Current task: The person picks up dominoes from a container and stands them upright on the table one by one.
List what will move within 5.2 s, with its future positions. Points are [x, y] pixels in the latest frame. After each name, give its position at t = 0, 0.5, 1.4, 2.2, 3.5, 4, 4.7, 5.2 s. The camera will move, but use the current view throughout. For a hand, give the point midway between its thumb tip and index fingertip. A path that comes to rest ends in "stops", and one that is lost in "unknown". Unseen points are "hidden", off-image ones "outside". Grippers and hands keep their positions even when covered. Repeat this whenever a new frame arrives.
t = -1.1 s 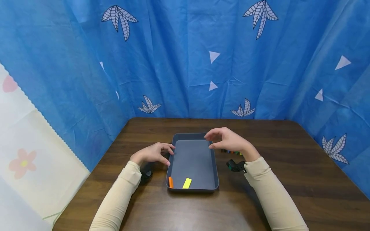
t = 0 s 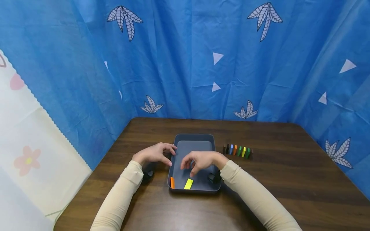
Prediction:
yellow domino: [188, 184] [188, 184] [189, 184] [185, 183] [192, 164] [198, 158] [210, 151] [222, 145]
right hand: [185, 175] [187, 181] [190, 185] [188, 183] [195, 163] [200, 158] [209, 148] [221, 142]

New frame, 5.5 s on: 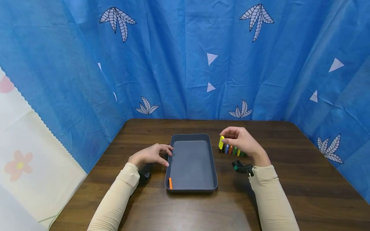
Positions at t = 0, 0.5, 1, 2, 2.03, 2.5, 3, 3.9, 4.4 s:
yellow domino: [221, 142] [232, 140] [241, 140] [253, 141] [253, 141] [254, 144] [254, 147] [252, 151] [251, 153]
right hand: [222, 139] [234, 137] [242, 137] [255, 138] [255, 138] [256, 141] [256, 144] [253, 150] [252, 152]

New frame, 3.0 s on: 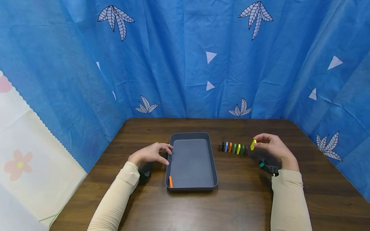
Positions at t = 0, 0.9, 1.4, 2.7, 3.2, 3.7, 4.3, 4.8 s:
right hand: [255, 143] [252, 148] [251, 150] [251, 150] [255, 140] [240, 134] [211, 139] [194, 147]

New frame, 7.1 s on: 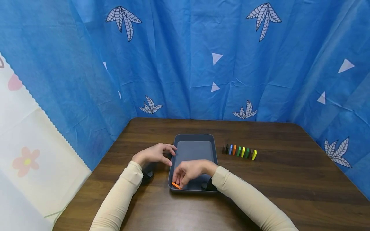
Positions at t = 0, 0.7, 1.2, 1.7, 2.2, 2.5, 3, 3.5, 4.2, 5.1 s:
orange domino: [176, 185] [177, 188] [179, 189] [179, 189] [182, 178] [185, 169] [197, 155] [214, 147] [239, 139] [262, 142]
right hand: [176, 188] [177, 192] [178, 192] [179, 191] [178, 179] [181, 168] [194, 154] [212, 146] [238, 137] [262, 140]

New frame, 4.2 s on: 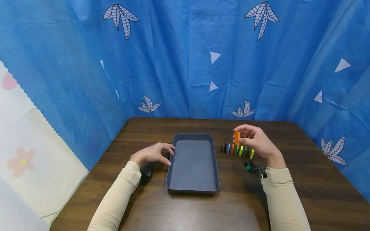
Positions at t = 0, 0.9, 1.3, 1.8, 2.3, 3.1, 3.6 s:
orange domino: [237, 138] [260, 141] [262, 146] [259, 151] [257, 153] stops
right hand: [237, 136] [260, 139] [264, 145] [260, 150] [258, 153] [257, 155] [256, 155]

